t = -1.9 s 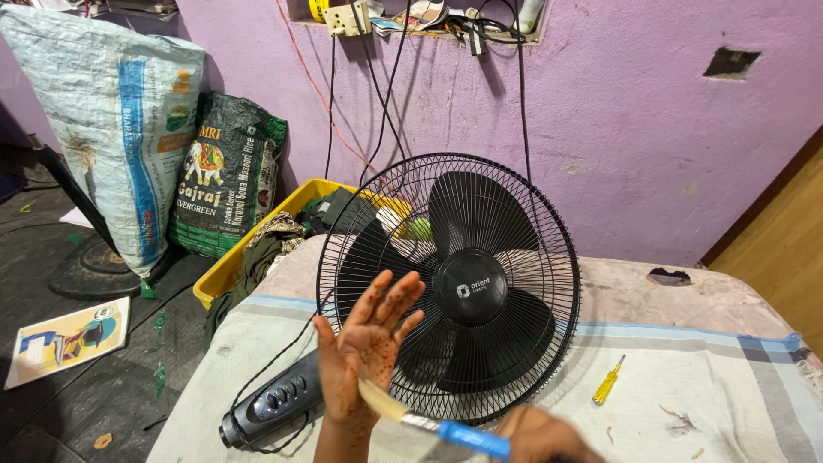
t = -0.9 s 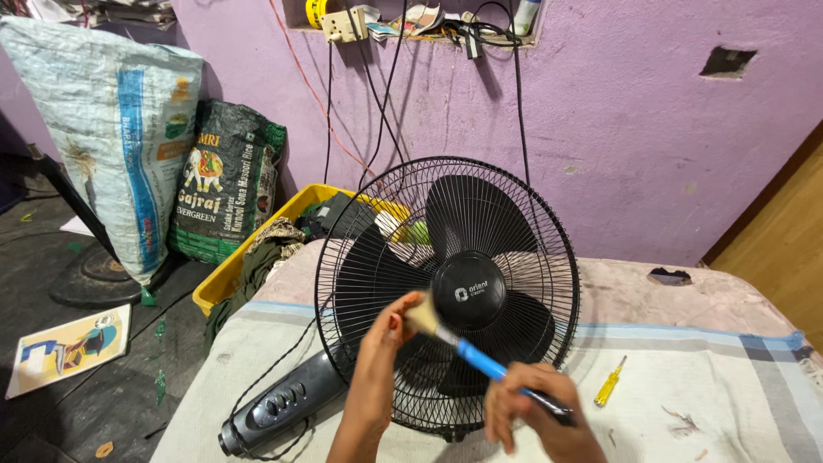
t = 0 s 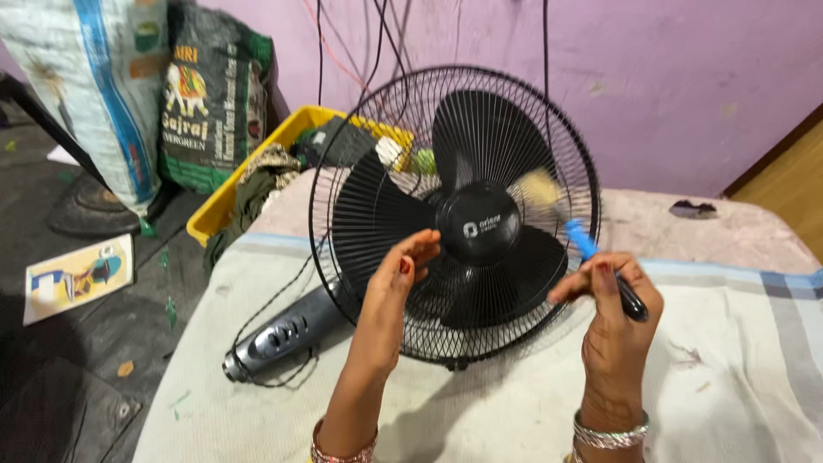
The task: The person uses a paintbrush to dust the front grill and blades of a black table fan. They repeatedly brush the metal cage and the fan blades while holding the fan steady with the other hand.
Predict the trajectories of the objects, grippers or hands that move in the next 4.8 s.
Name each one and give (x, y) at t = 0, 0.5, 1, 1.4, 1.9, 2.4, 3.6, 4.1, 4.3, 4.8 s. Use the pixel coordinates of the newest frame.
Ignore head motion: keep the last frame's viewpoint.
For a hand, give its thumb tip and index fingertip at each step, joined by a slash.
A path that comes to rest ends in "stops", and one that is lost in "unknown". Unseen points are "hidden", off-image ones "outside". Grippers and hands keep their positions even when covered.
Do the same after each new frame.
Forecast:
paintbrush with blue handle: (581, 240) (543, 291) (567, 281) (556, 275) (524, 295) (573, 236) (566, 271) (580, 283) (585, 283) (603, 272)
right hand: (608, 266)/(590, 273) (627, 310)/(567, 291) (631, 304)/(599, 310) (571, 305)/(559, 304) (558, 305)/(547, 303) (587, 275)/(573, 273) (634, 276)/(592, 296) (659, 282)/(609, 299) (663, 284)/(611, 301) (674, 291)/(625, 303)

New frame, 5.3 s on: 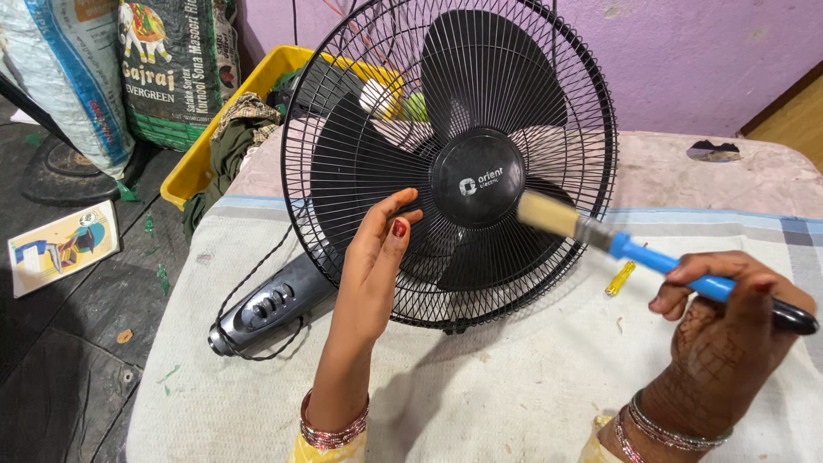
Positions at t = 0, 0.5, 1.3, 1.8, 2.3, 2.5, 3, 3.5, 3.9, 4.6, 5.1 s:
paintbrush with blue handle: (646, 257) (730, 284) (704, 273) (671, 262) (589, 257) (550, 264) (526, 261) (641, 288) (541, 281) (441, 317) (435, 346)
left hand: (401, 220)/(411, 192) (400, 221)/(412, 195) (400, 221)/(412, 195) (402, 222)/(412, 196) (401, 223)/(411, 196) (402, 224)/(410, 196) (405, 227)/(413, 199) (432, 271)/(497, 248) (423, 264)/(465, 223) (363, 235)/(416, 194) (360, 240)/(431, 195)
right hand: (759, 282)/(686, 285) (796, 317)/(776, 314) outside/(749, 327) (792, 303)/(710, 305) (662, 260)/(615, 284) (597, 265)/(572, 284) (568, 259)/(547, 271) (773, 324)/(700, 329) (568, 343)/(563, 331) (406, 388)/(438, 365) (415, 436)/(448, 401)

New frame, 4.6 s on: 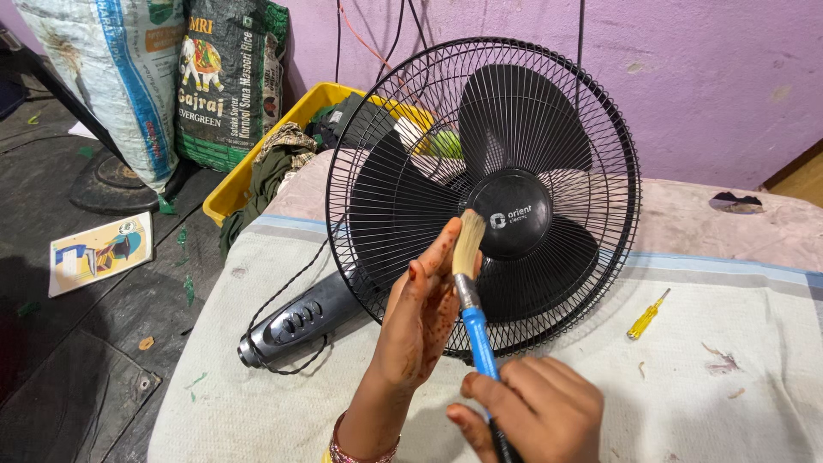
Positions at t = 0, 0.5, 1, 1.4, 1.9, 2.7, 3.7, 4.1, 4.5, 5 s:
paintbrush with blue handle: (478, 338) (472, 366) (518, 350) (505, 349) (501, 349) (602, 300) (456, 374) (458, 385) (483, 382) (453, 407)
left hand: (411, 258)/(456, 223) (411, 261)/(473, 225) (426, 276)/(502, 259) (435, 306)/(485, 291) (414, 300)/(457, 323) (428, 298)/(471, 245) (393, 314)/(435, 244) (361, 330)/(467, 263) (395, 340)/(476, 301) (338, 379)/(430, 354)
right hand: (444, 404)/(474, 385) (453, 450)/(482, 420) (560, 381)/(542, 385) (549, 361)/(522, 357) (549, 355)/(519, 357) (651, 357)/(623, 327) (438, 428)/(448, 417) (446, 447)/(458, 431) (495, 440)/(503, 429) (467, 461)/(469, 440)

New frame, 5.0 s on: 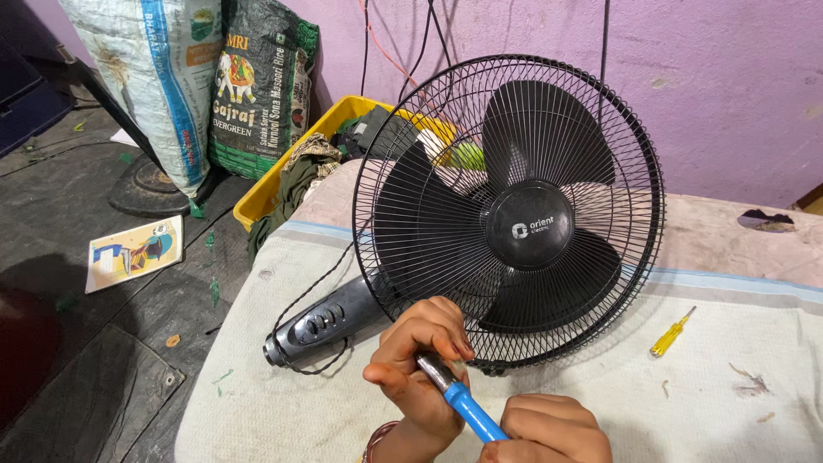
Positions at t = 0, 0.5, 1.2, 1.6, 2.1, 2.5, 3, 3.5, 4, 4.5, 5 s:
paintbrush with blue handle: (471, 410) (473, 415) (505, 382) (581, 334) (537, 365) (556, 364) (513, 366) (473, 391) (473, 397) (492, 339) (500, 356)
left hand: (362, 376)/(449, 358) (368, 366)/(441, 377) (384, 325)/(444, 264) (371, 255)/(427, 233) (441, 283)/(543, 307) (447, 309)/(557, 318) (401, 304)/(489, 317) (360, 313)/(454, 335) (376, 363)/(436, 351) (359, 329)/(426, 301) (380, 283)/(446, 237)
right hand: outside/(485, 444) outside/(497, 448) (537, 439)/(528, 426) (670, 351)/(631, 355) (614, 352)/(584, 367) (633, 377)/(603, 381) (547, 409)/(535, 406) (482, 446)/(468, 425) (495, 458)/(463, 397) (511, 357)/(492, 295) (488, 337)/(475, 310)

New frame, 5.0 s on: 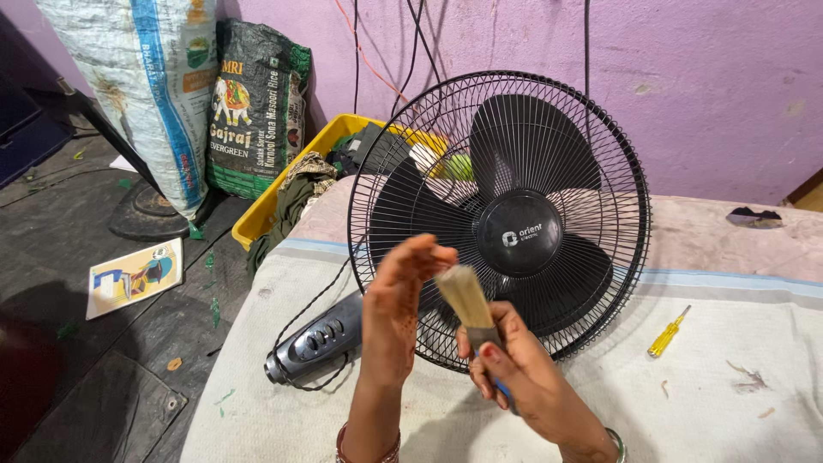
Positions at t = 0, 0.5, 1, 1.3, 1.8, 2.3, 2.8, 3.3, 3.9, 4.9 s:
paintbrush with blue handle: (492, 360) (496, 348) (498, 361) (519, 381) (522, 396) (523, 393) (523, 377) (532, 380) hidden (512, 373)
left hand: (370, 292)/(434, 246) (472, 311)/(494, 275) (471, 324)/(502, 296) (512, 341)/(531, 319) (539, 373)/(554, 352) (538, 377)/(559, 351) (530, 350)/(542, 326) (542, 356)/(559, 336) (551, 377)/(574, 352) (503, 343)/(503, 305)
right hand: (479, 341)/(467, 317) (487, 322)/(467, 310) (489, 328)/(472, 326) (562, 318)/(497, 323) (553, 355)/(503, 338) (523, 397)/(503, 346) (530, 350)/(528, 308) (538, 368)/(524, 316) (530, 402)/(507, 336) (504, 359)/(493, 379)

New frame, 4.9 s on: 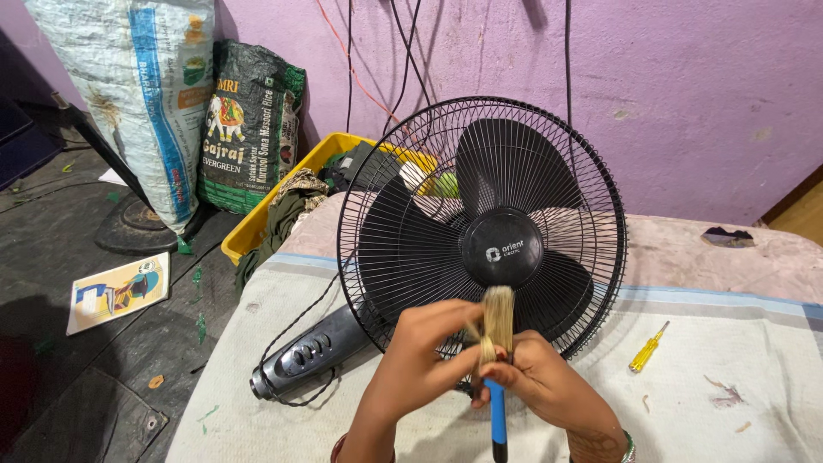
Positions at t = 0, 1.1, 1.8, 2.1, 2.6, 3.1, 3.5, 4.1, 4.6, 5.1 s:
paintbrush with blue handle: (495, 382) (465, 341) (460, 332) (508, 384) (494, 407) (476, 398) (512, 432) (498, 419) (488, 431) (478, 405)
left hand: (486, 352)/(485, 315) (411, 286)/(456, 273) (452, 314)/(467, 313) (514, 398)/(523, 375) (523, 427)/(533, 417) (526, 446)/(521, 429) (512, 457)/(507, 436) (492, 430)/(504, 412) (476, 450)/(495, 422) (470, 410)/(501, 386)
right hand: (487, 368)/(478, 389) (474, 336)/(451, 337) (495, 331)/(455, 324) (555, 370)/(489, 367) (564, 423)/(505, 381) (555, 455)/(459, 366) (546, 449)/(458, 366) (522, 428)/(466, 351) (486, 396)/(461, 330) (476, 396)/(467, 336)

